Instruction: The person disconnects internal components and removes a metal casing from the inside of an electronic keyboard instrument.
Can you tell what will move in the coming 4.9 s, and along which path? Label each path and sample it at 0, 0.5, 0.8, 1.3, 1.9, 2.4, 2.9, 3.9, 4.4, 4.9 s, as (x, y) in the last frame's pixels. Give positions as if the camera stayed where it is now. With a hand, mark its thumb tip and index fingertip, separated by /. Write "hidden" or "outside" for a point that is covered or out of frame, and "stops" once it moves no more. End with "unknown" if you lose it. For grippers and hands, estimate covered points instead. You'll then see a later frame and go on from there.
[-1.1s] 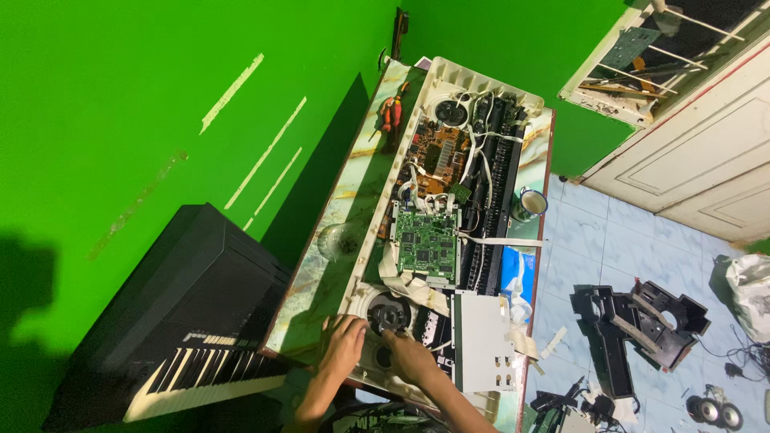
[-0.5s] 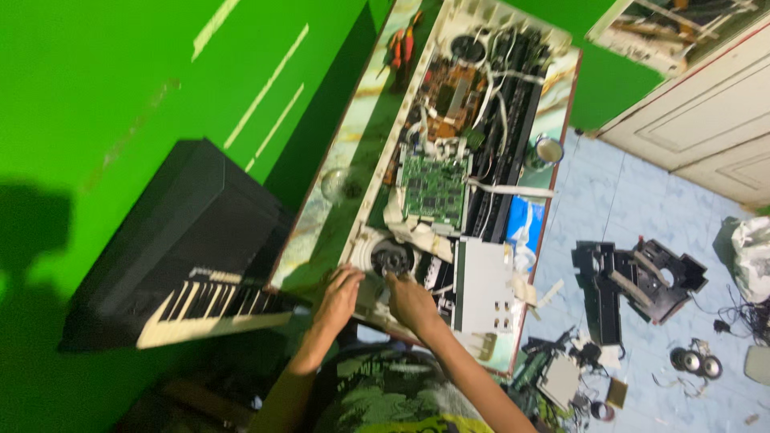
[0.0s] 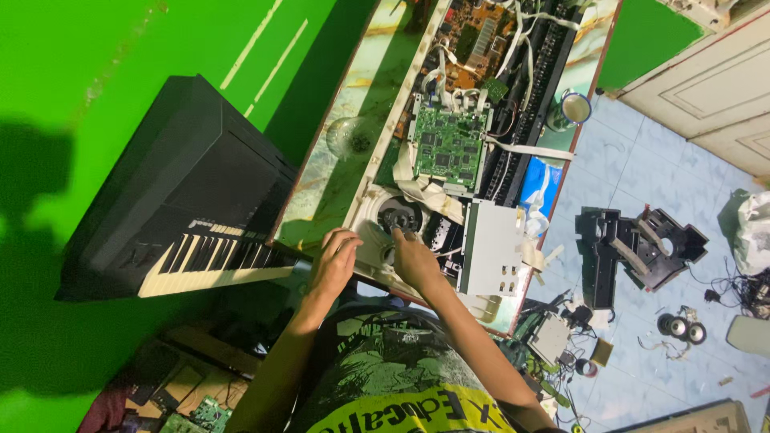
small teal-handled brush: (398, 225) (382, 226) (376, 215) (371, 209) (368, 207) (370, 216) (374, 230) (419, 244) (422, 239) (380, 259)
left hand: (354, 249)/(359, 242) (359, 241)/(361, 234) (363, 228)/(365, 219) (362, 211)/(368, 203) (357, 213)/(363, 205) (359, 213)/(367, 203) (365, 226)/(370, 219) (376, 254)/(379, 248) (375, 260)/(377, 254) (348, 252)/(347, 244)
right hand: (404, 251)/(400, 238) (395, 248)/(397, 227) (392, 248)/(397, 220) (387, 247)/(386, 220) (382, 243)/(380, 222) (383, 251)/(382, 226) (389, 258)/(389, 238) (416, 275)/(416, 247) (424, 266)/(425, 251) (381, 271)/(389, 259)

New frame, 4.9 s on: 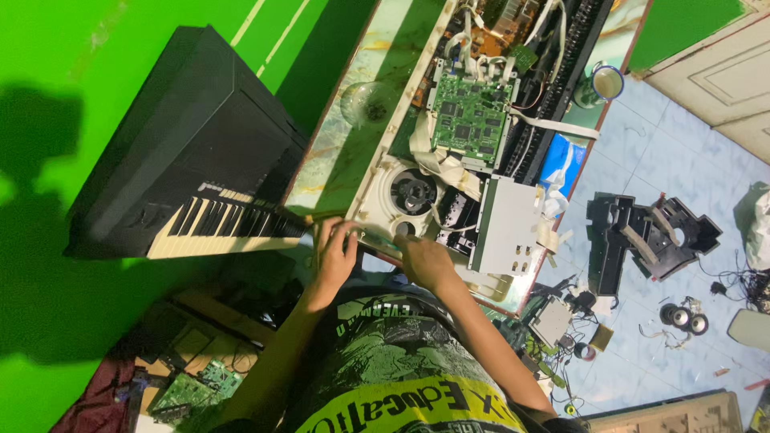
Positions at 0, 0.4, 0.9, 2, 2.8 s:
small teal-handled brush: (387, 243) (385, 240) hidden (379, 222) (367, 210)
left hand: (355, 233)/(354, 224) (351, 234)/(342, 217) (347, 232)/(343, 218) (347, 221)/(345, 212) (351, 218)/(347, 208)
right hand: (388, 255)/(396, 243) (404, 246)/(404, 244) (371, 247)/(382, 227) (394, 229)/(387, 223) (381, 211)/(371, 207)

